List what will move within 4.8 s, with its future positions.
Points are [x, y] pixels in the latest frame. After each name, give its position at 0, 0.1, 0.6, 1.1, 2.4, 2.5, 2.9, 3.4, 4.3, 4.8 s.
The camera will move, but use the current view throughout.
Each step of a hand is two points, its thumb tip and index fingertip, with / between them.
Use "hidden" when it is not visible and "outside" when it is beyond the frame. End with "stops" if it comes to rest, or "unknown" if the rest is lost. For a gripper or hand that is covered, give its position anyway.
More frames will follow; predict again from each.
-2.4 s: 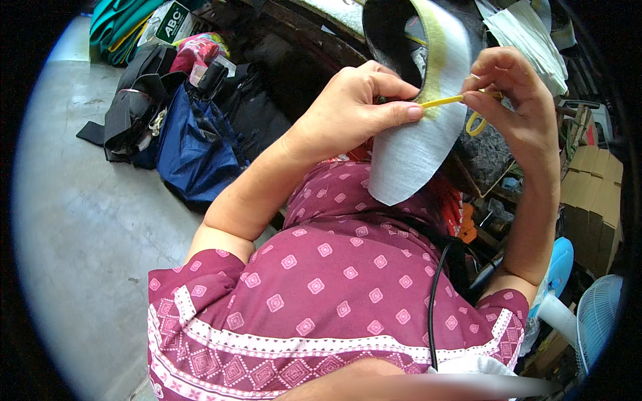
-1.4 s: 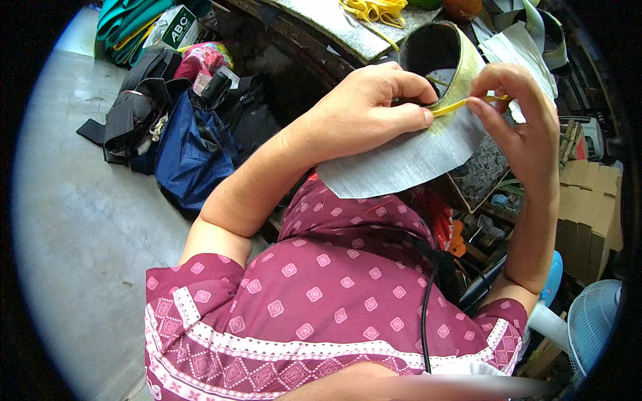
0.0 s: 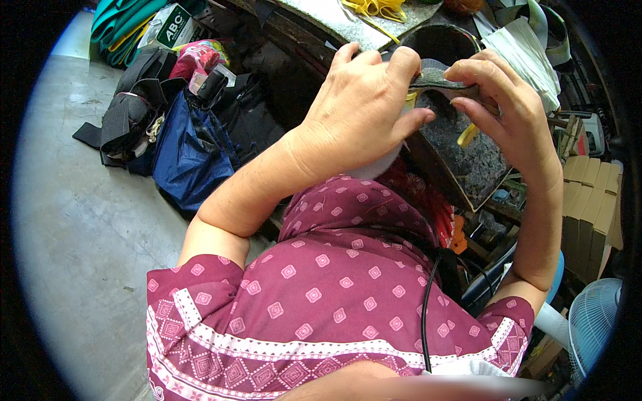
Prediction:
grey fabric shoe upper: [421, 85] [428, 80] [418, 152] [433, 166] [447, 155] [447, 155] [408, 164] [410, 155] [393, 156] [398, 135]
bundle of yellow tape: [375, 8] [375, 8] [376, 8] [380, 6] outside outside [382, 0] outside outside outside
left hand: [426, 115]/[414, 71] [424, 112]/[415, 65] [434, 132]/[450, 104] [451, 145]/[460, 128] [455, 144]/[466, 123] [454, 148]/[467, 124] [437, 143]/[442, 126] [427, 139]/[439, 92] [429, 132]/[432, 96] [398, 111]/[397, 74]
right hand: [458, 102]/[452, 72] [459, 103]/[454, 71] [474, 105]/[467, 70] [512, 103]/[502, 85] [496, 109]/[508, 77] [493, 110]/[503, 78] [455, 129]/[468, 100] [477, 93]/[481, 62] [445, 96]/[451, 63] [432, 83]/[437, 35]

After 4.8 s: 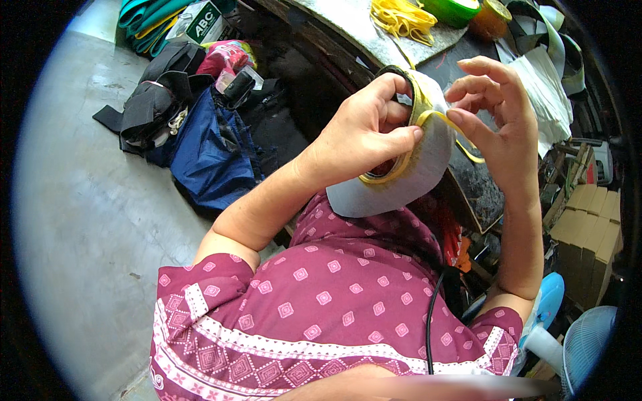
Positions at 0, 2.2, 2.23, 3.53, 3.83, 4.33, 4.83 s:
grey fabric shoe upper: [416, 155] [417, 162] [420, 160] [400, 128] [401, 128] [402, 124] [401, 121]
white cloth: [542, 98] [542, 98] [542, 98] [540, 104] [548, 115] [488, 167] [486, 169]
left hand: [419, 132]/[421, 97] [430, 130]/[433, 111] [428, 123]/[430, 106] [399, 102]/[408, 84] [401, 102]/[410, 84] [400, 96]/[408, 80] [397, 89]/[405, 73]
right hand: [453, 109]/[462, 65] [446, 115]/[448, 84] [450, 111]/[457, 78] [561, 127]/[583, 118] [579, 132]/[596, 121] [527, 142]/[546, 110] [553, 121]/[557, 91]

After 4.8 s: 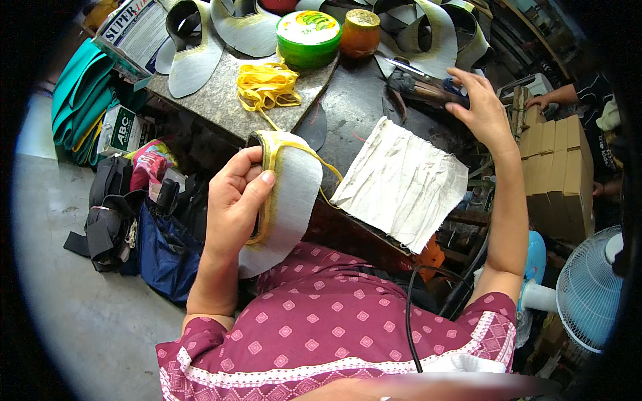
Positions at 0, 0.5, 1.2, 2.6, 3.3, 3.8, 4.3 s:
grey fabric shoe upper: [285, 197] [287, 194] [294, 199] [298, 200] [272, 197] [260, 182] [182, 147]
wooden-handled hammer: [423, 92] [405, 119] stops
blue-handled scissors: [436, 80] [427, 92] [451, 117] [371, 183] [437, 97] [422, 110] [422, 110]
left hand: [270, 173]/[276, 150] [275, 171]/[280, 150] [284, 163]/[292, 147] [297, 152]/[307, 142] [254, 166]/[268, 154] [238, 154]/[246, 145] [153, 113]/[150, 117]
right hand: [457, 101]/[451, 69] [442, 111]/[443, 94] [473, 135]/[461, 98] [374, 216]/[387, 126] [447, 114]/[454, 60] [338, 158]/[343, 76] [327, 95]/[334, 44]

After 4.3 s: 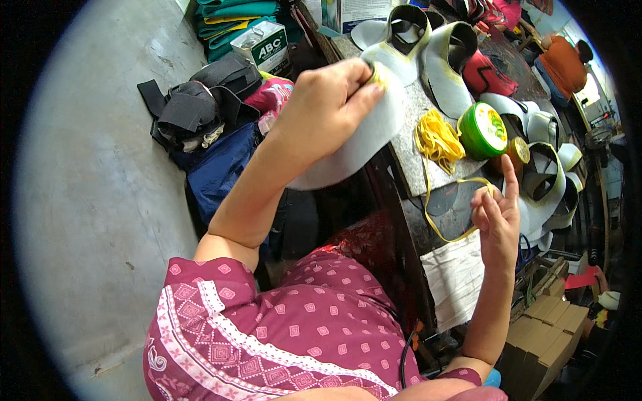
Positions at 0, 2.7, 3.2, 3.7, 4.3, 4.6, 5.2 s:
grey fabric shoe upper: [366, 130] [385, 71] stops
bundle of yellow tape: [438, 138] hidden hidden [427, 128] [414, 126] [405, 123] [395, 116]
wooden-handled hammer: [494, 235] [494, 235] [498, 242] [472, 257] [464, 262] stops
left hand: [384, 89]/[369, 85] [532, 159]/[539, 131] [487, 238]/[502, 234] [463, 252]/[483, 256] [455, 264]/[475, 258] stops

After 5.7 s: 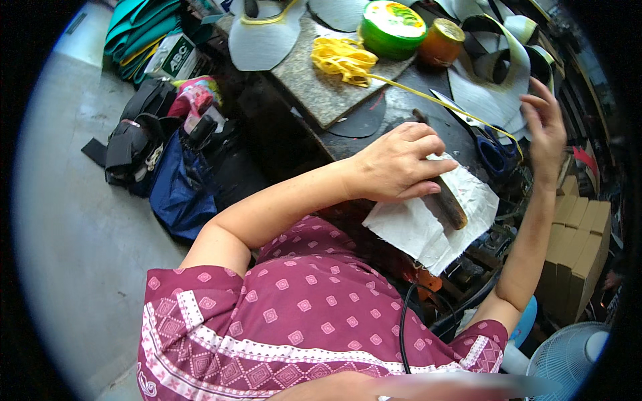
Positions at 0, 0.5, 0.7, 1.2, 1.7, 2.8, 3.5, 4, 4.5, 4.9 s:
bundle of yellow tape: [343, 59] [344, 59] [340, 60] [367, 65] [352, 60] [362, 58] [359, 56] [354, 57] [354, 58] [358, 63]
wooden-handled hammer: [439, 185] [427, 172] stops
left hand: [435, 191]/[455, 167] [332, 98]/[334, 83] [315, 73]/[316, 57] [367, 45]/[364, 24] [379, 12]/outside [359, 73]/[350, 48] [333, 55]/[326, 45] [319, 51]/[313, 44] [314, 50]/[310, 43] [313, 52]/[310, 41]
right hand: [527, 109]/[535, 87] [409, 84]/[403, 53] [444, 82]/[438, 44] [493, 85]/[491, 53] [519, 93]/[518, 59] [578, 118]/[583, 92] unknown

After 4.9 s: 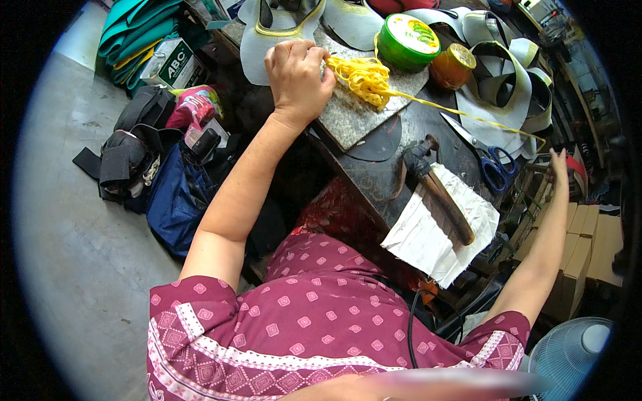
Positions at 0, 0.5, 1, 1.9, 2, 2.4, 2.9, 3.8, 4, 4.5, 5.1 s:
white cloth: [439, 227] [439, 227] [439, 227] [439, 227] [439, 227] [439, 227] [439, 227] [421, 234] [424, 227] [401, 205] [413, 222]
wooden-handled hammer: [438, 194] [438, 194] [438, 194] [438, 194] [438, 194] [438, 194] [452, 169] [459, 160] [467, 172] stops
left hand: [327, 69]/[325, 56] [312, 68]/[311, 56] [359, 93]/[351, 71] [360, 92]/[353, 76] [359, 91]/[354, 76] [361, 96]/[359, 80] [409, 215]/[417, 198] [389, 210]/[385, 163] [385, 193]/[401, 169] [386, 167]/[378, 142] [417, 198]/[414, 188]
right hand: [550, 146]/[562, 146] [581, 130]/[601, 136] [407, 50]/[399, 18] [433, 28]/[439, 3] [451, 45]/[456, 27] [455, 188]/[459, 176] [460, 196]/[464, 174] [467, 172]/[476, 151] [474, 193]/[492, 173] [426, 240]/[454, 197] [458, 222]/[526, 180]

